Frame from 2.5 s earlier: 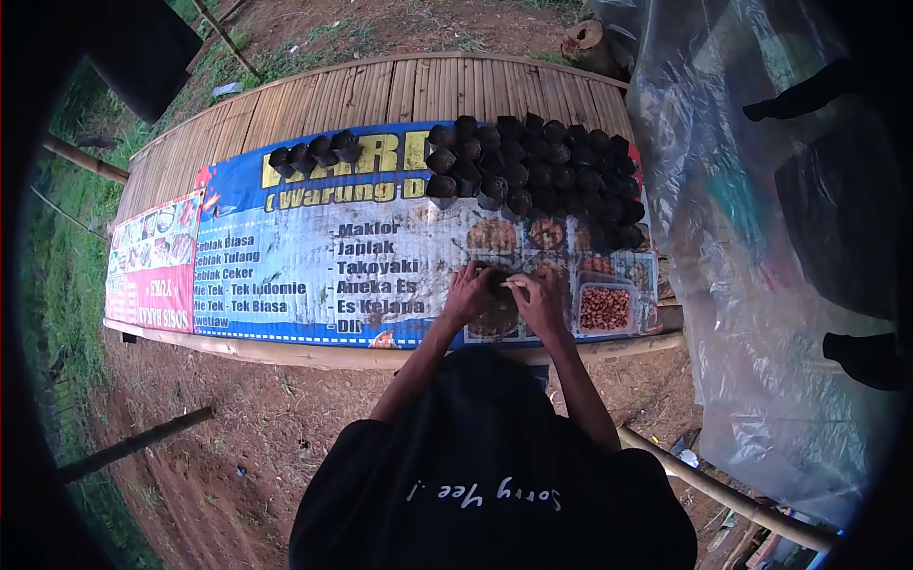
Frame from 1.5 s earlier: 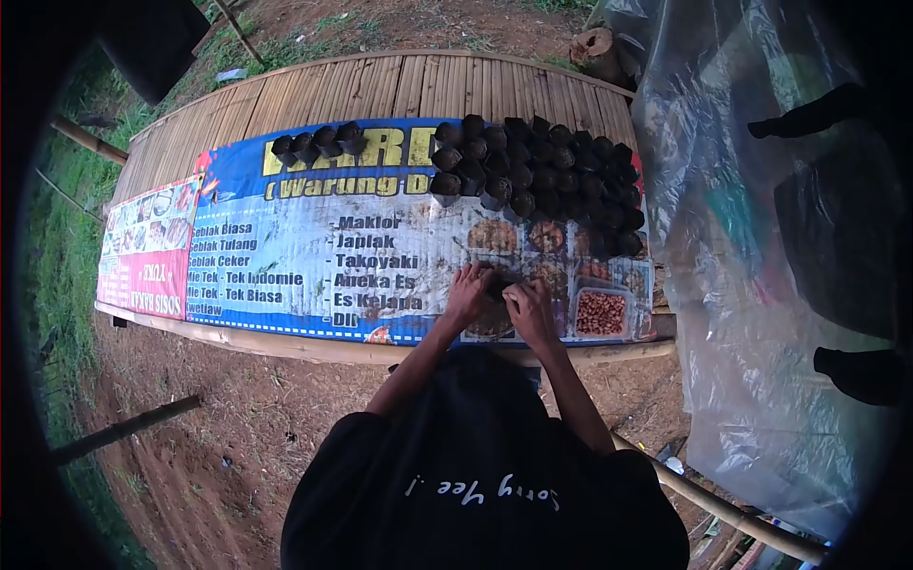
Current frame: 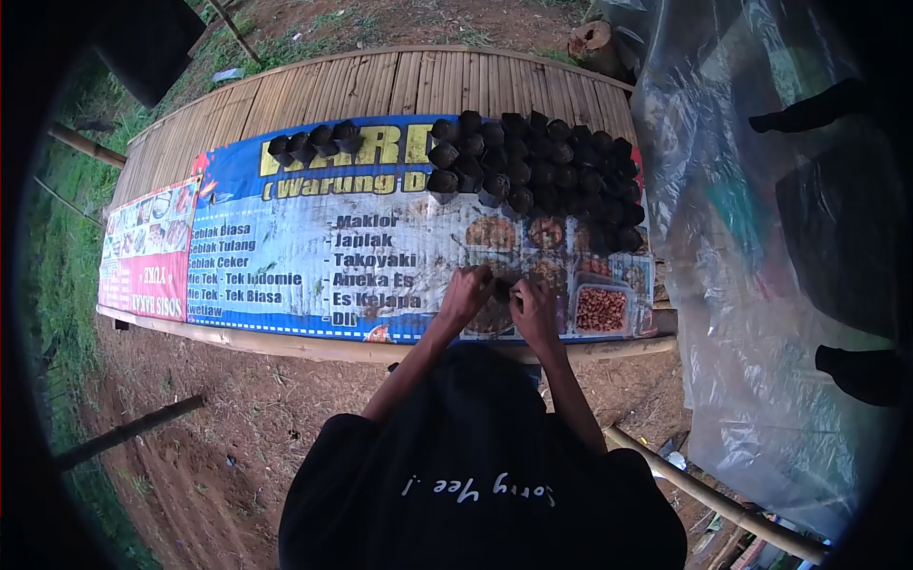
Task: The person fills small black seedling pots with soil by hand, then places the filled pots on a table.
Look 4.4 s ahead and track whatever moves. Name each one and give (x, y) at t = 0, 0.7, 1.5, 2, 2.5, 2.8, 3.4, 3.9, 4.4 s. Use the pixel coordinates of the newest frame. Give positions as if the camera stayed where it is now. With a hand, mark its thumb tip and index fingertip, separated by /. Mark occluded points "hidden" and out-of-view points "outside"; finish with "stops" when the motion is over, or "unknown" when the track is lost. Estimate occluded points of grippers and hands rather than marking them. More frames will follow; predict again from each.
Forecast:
small wooden stick: (515, 295) (520, 293) (556, 280) hidden hidden hidden hidden hidden hidden
right hand: (516, 296)/(519, 290) (521, 297)/(522, 289) (552, 284)/(555, 278) (527, 292)/(533, 282) (583, 301)/(590, 292) (602, 309)/(610, 298) (600, 312)/(604, 306) (586, 310)/(590, 303) (592, 309)/(597, 304)

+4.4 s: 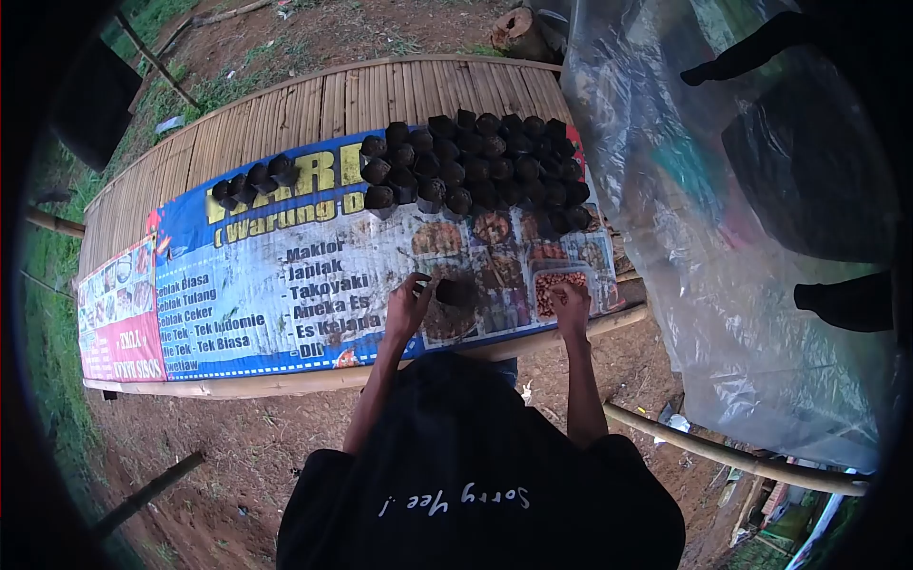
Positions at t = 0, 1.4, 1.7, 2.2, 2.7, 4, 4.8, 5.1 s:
right hand: (551, 295)/(555, 288) (459, 291)/(454, 287) (461, 283)/(468, 275) (452, 290)/(463, 279) (447, 288)/(459, 277) (460, 286)/(470, 284) (464, 293)/(467, 292) (461, 296)/(465, 298)

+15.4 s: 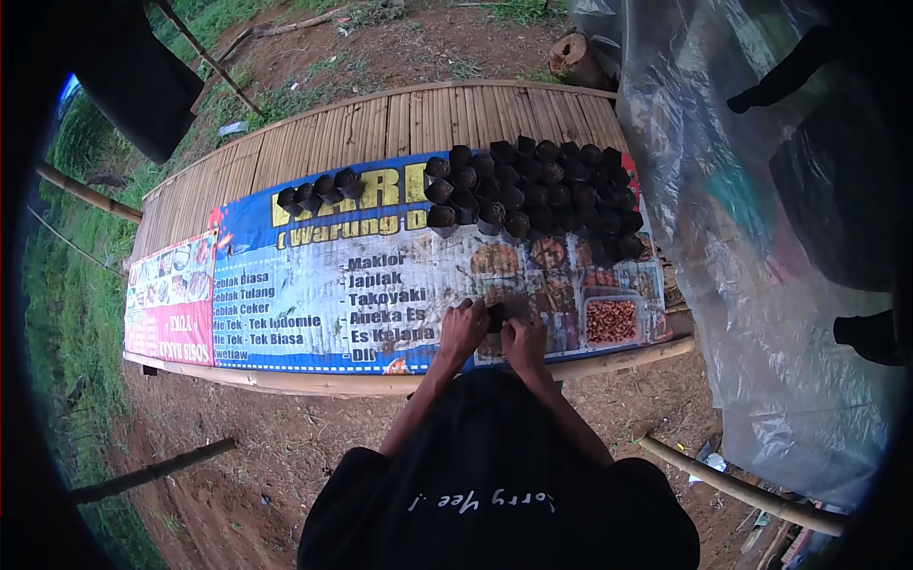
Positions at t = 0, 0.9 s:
right hand: (506, 324)/(509, 326) (515, 305)/(520, 307)

